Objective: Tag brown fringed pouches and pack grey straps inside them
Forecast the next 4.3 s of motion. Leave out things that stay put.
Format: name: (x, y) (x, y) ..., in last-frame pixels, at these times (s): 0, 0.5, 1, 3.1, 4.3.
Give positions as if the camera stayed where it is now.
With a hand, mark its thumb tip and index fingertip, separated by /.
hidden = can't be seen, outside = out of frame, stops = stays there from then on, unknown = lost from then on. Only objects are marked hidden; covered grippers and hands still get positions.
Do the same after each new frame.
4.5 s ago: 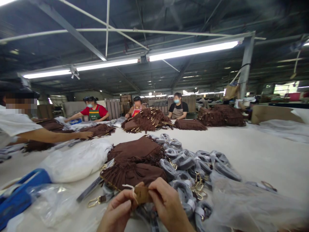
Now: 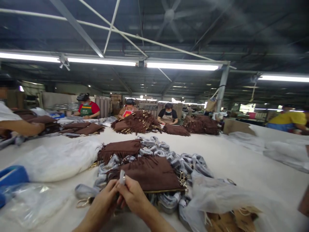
brown fringed pouch: (147, 174) (136, 169) (136, 171) (136, 171) (138, 170)
left hand: (117, 195)/(121, 185) (106, 181)/(115, 177) (53, 210)/(62, 194) unknown
right hand: (116, 186)/(116, 191) (179, 195)/(166, 194) (111, 224)/outside (147, 196)/(143, 195) (130, 184)/(129, 186)

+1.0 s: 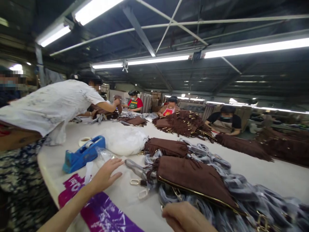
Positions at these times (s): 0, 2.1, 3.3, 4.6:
right hand: (164, 215)/(156, 217) (219, 218)/(208, 212) (179, 186)/(179, 188) (173, 177)/(174, 175)

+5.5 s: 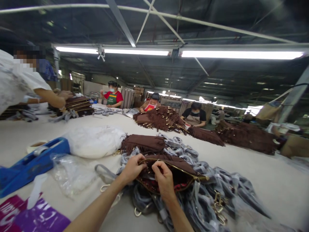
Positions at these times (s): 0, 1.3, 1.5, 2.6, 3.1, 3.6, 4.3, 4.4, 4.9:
brown fringed pouch: (168, 174) (173, 176) (173, 178) (172, 173) stops
coiled grey strap with gold clasps: (143, 198) (123, 192) (120, 201) (127, 185) (129, 193) (124, 195) stops
left hand: (145, 165)/(146, 163) (123, 180)/(124, 173) (115, 179)/(117, 177) (132, 161)/(131, 153) (136, 168)/(135, 173) (131, 171)/(131, 178) (131, 174)/(132, 179) (132, 175)/(133, 178) (132, 173)/(131, 179)
right hand: (153, 165)/(154, 170) (149, 172)/(149, 178) (149, 173)/(149, 178) (151, 170)/(150, 175) (154, 166)/(154, 168) (153, 167)/(148, 169) (151, 169)/(146, 170) (151, 170)/(146, 173) (155, 166)/(149, 170)

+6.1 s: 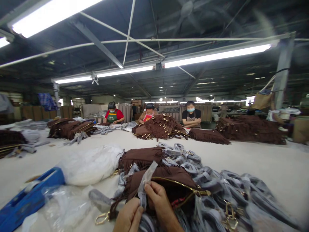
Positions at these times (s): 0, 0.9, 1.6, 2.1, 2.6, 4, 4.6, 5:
brown fringed pouch: (163, 187) (163, 187) (163, 187) (163, 187) (163, 187) (165, 203) stops
coiled grey strap with gold clasps: (145, 220) (136, 218) (131, 217) hidden hidden outside outside outside
left hand: (141, 207)/(143, 216) (131, 201)/(135, 194) unknown
right hand: (144, 186)/(143, 194) (135, 193)/(139, 201) (130, 196)/(135, 205) unknown

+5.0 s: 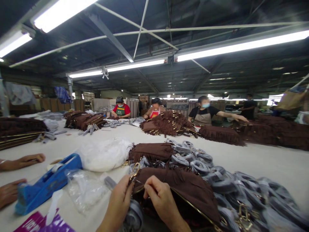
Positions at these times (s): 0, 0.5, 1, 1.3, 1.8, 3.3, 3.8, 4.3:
brown fringed pouch: (179, 195) (179, 196) (182, 194) (183, 189) (189, 190) (183, 195) stops
coiled grey strap with gold clasps: (133, 216) (137, 218) (143, 214) hidden hidden (139, 224) (139, 228) (141, 216)
left hand: (135, 183)/(138, 180) (139, 184)/(143, 175) (144, 188)/(149, 178) (149, 180)/(146, 189) (154, 199)/(149, 207) (151, 188)/(148, 198) (150, 189)/(149, 200) (144, 206)/(150, 188)
right hand: (146, 185)/(147, 195) (146, 186)/(146, 196) (146, 183)/(146, 192) (147, 186)/(148, 195) (153, 182)/(152, 180) (153, 184)/(154, 192) (155, 189)/(158, 198) (156, 182)/(152, 186)

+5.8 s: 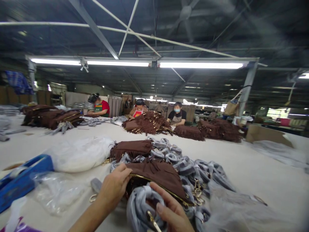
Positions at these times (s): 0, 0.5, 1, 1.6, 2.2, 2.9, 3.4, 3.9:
brown fringed pouch: (154, 180) (144, 183) (137, 188) (134, 183) (121, 187) (137, 153) (140, 164) (144, 179)
left hand: (129, 173)/(133, 178) (129, 192)/(141, 186) (134, 197)/(141, 190) (124, 175)/(131, 170) (138, 152)/(141, 152) (102, 160)/(106, 161) unknown
right hand: (156, 206)/(149, 188) (143, 185)/(144, 172) unknown

